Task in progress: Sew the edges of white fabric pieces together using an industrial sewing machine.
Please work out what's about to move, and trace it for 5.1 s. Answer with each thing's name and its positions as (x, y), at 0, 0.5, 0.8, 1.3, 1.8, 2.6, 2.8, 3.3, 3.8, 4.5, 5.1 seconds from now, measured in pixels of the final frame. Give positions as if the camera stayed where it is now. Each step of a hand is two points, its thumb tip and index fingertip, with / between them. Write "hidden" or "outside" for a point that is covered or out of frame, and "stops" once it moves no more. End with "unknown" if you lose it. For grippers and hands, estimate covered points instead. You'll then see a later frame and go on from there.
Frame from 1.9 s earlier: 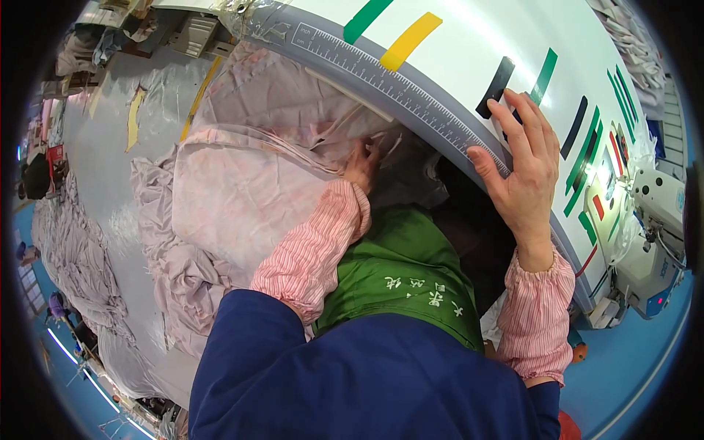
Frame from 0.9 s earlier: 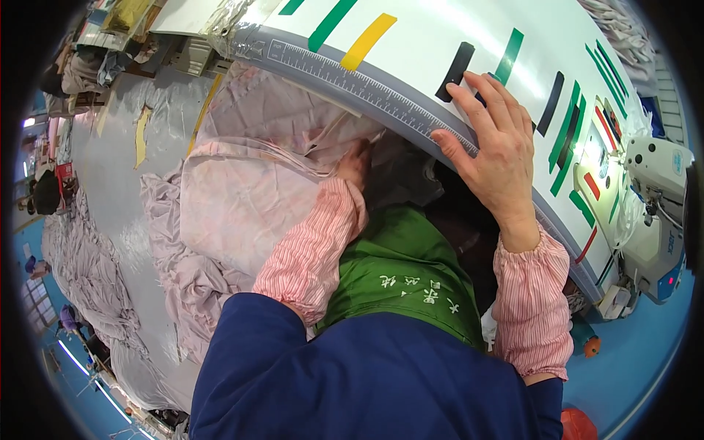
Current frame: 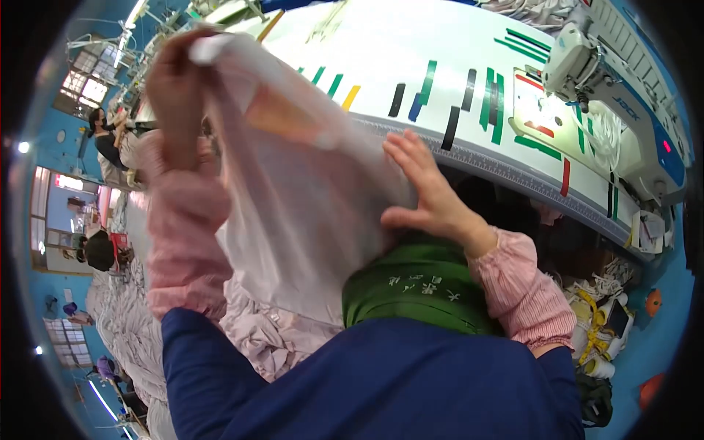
pale pink floral fabric sheet: (303, 187) (460, 205) (449, 221) (448, 226) (451, 236) (459, 239) (457, 239) (459, 238) (448, 236) (417, 238) (418, 237)
left hand: (202, 49)/(201, 30) (496, 67)/(496, 62) (470, 164)/(470, 158) (465, 190)/(475, 184) (461, 219)/(473, 209) (473, 213)/(477, 209) (473, 213)/(477, 215) (484, 204)/(488, 207) (416, 275)/(430, 259) (336, 227)/(332, 214) (340, 205)/(336, 200)
right hand: (381, 217)/(385, 144) (484, 212)/(547, 136) (500, 205)/(525, 170) (506, 203)/(507, 196) (504, 250)/(512, 244) (486, 215)/(498, 199) (483, 218)/(493, 203) (493, 207)/(502, 202) (591, 242)/(590, 232) (673, 270)/(670, 262) (674, 276)/(671, 268)

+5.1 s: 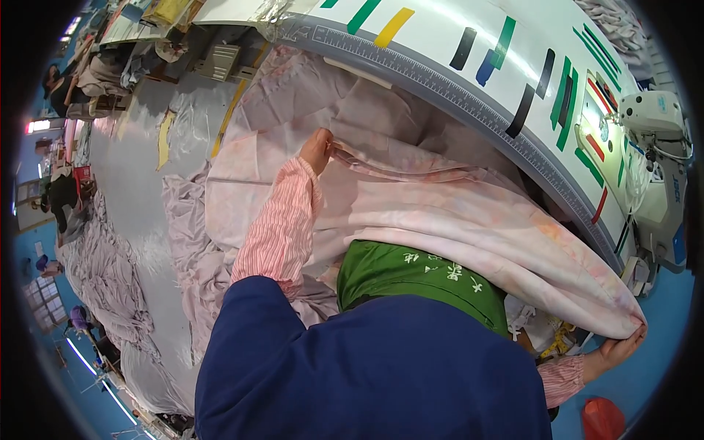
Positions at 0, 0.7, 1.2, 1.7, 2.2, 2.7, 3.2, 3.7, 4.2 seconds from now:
pale pink floral fabric sheet: (429, 209) (429, 205) (430, 205) (432, 205) (415, 204) (403, 206) (396, 201) (443, 208) (497, 183)
left hand: (331, 144)/(328, 138) (334, 154)/(321, 144) (331, 150)/(332, 145) (331, 153)/(326, 153) (287, 142)/(286, 140) (269, 138)/(270, 134) (279, 103)/(286, 101) (256, 52)/(259, 51) unknown
right hand: (643, 329)/(643, 320) (642, 329)/(642, 319) (640, 326)/(640, 316) (639, 324)/(639, 314) (639, 313)/(638, 307) (628, 326)/(627, 322) (595, 313)/(592, 311) (562, 311)/(562, 310) (614, 259)/(614, 256)

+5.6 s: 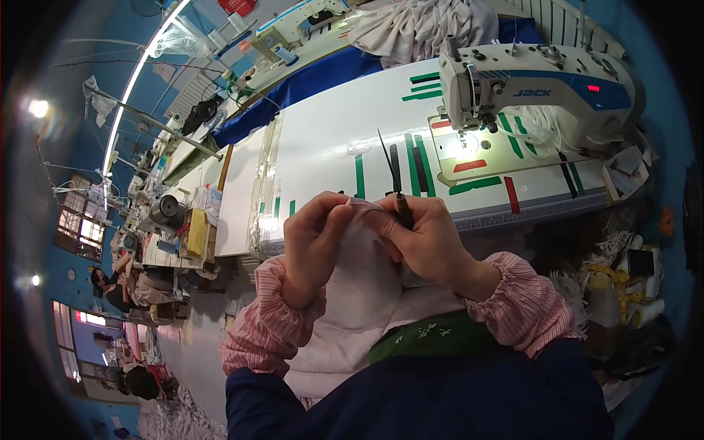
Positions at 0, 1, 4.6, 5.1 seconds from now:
pale pink floral fabric sheet: (357, 286) (355, 269) (404, 301) (405, 293)
dark thread snips: (397, 187) (491, 265) (505, 264) (552, 273)
left hand: (348, 209)/(353, 205) (176, 130)/(182, 131) (95, 328)/(90, 319) (194, 274)/(199, 269)
right hand: (369, 217)/(363, 223) (472, 282)/(473, 282) (492, 280)/(490, 274) (537, 281)/(544, 279)

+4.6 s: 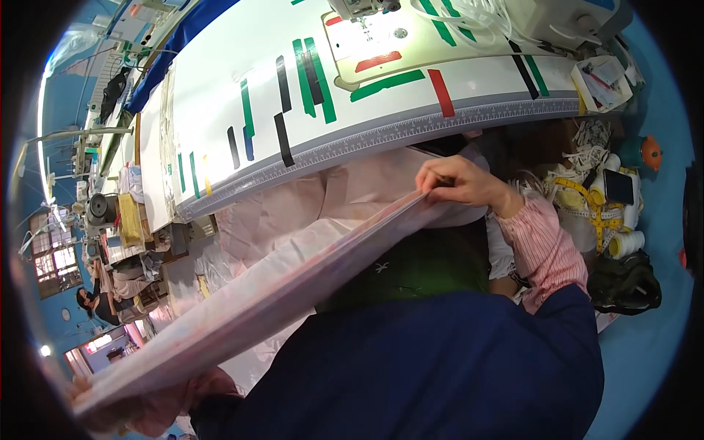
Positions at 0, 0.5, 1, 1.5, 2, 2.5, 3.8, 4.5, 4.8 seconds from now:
pale pink floral fabric sheet: (297, 258) (312, 238) (295, 233) (283, 231) (303, 223) (329, 212) (365, 210) (403, 206) (413, 201)
dark thread snips: (443, 181) (510, 192) (543, 192) (538, 178) (517, 154) (495, 132) (446, 181) (429, 210) (415, 218)
left hand: (74, 378)/(70, 371) (123, 274)/(126, 266) (212, 215)/(213, 212) (213, 207)/(213, 207) (208, 216)/(211, 213) (201, 217)/(203, 214) (315, 195)/(302, 173) (381, 198)/(379, 194) (374, 193)/(373, 189)
right hand: (430, 203)/(426, 196) (491, 199)/(500, 198) (517, 198)/(519, 195) (514, 176)/(513, 177) (495, 177)/(495, 174) (473, 144)/(474, 146) (437, 185)/(444, 181) (427, 224)/(432, 197) (424, 234)/(422, 207)

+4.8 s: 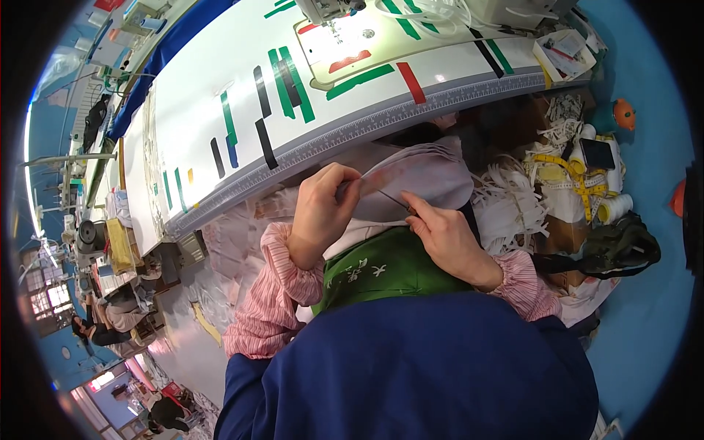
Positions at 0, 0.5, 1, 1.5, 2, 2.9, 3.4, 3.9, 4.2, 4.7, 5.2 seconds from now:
pale pink floral fabric sheet: (396, 187) (403, 183) (406, 175) (397, 166) (378, 120) (355, 128) (354, 128) (360, 131) (357, 132) (357, 127) (356, 124)
dark thread snips: (400, 205) (398, 206) (408, 196) (479, 37) hidden hidden hidden hidden hidden hidden hidden
left hand: (358, 184)/(356, 180) (364, 185)/(368, 181) (350, 156)/(353, 153) (351, 133)/(350, 129) (325, 68)/(324, 67) (338, 72)/(334, 65) (338, 73)/(335, 66) (348, 82)/(352, 75) (349, 76)/(341, 73) stops
right hand: (412, 219)/(406, 193) (401, 219)/(396, 203) (417, 199)/(406, 193) (463, 50)/(462, 37) (470, 57)/(471, 44) (362, 75)/(359, 67) (354, 72)/(355, 64) (366, 65)/(366, 65) (365, 63)/(363, 59) (370, 64)/(368, 59) (371, 65)/(368, 60)

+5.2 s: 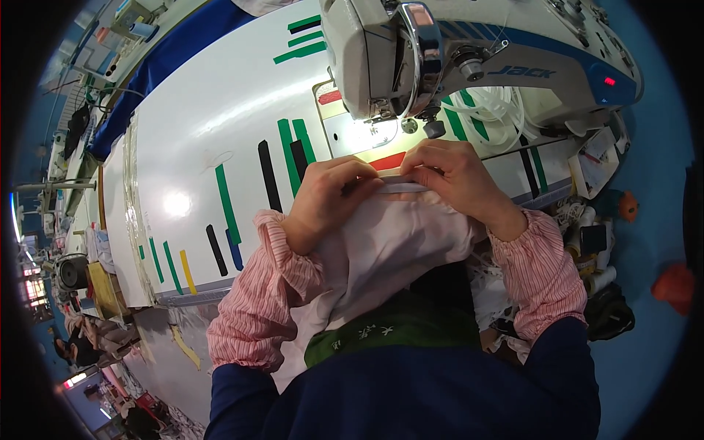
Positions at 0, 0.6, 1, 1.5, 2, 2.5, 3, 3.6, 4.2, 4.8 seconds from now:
pale pink floral fabric sheet: (385, 247) (386, 247) (384, 243) (383, 259) (384, 245) (387, 229) (387, 224) stops
left hand: (377, 184)/(372, 179) (376, 182)/(365, 179) (372, 171)/(361, 169) (373, 201)/(366, 200) (368, 171)/(360, 173) (363, 140)/(354, 134) (363, 135)/(348, 125) (366, 135)/(353, 117) (362, 149)/(360, 138) (360, 149)/(366, 140)
right hand: (409, 172)/(408, 167) (405, 175)/(410, 172) (403, 164)/(408, 161) (422, 198)/(426, 195) (404, 169)/(411, 168) (390, 133)/(396, 122) (397, 132)/(401, 126) (403, 130)/(395, 118) (404, 123)/(394, 104) (401, 121)/(392, 99)

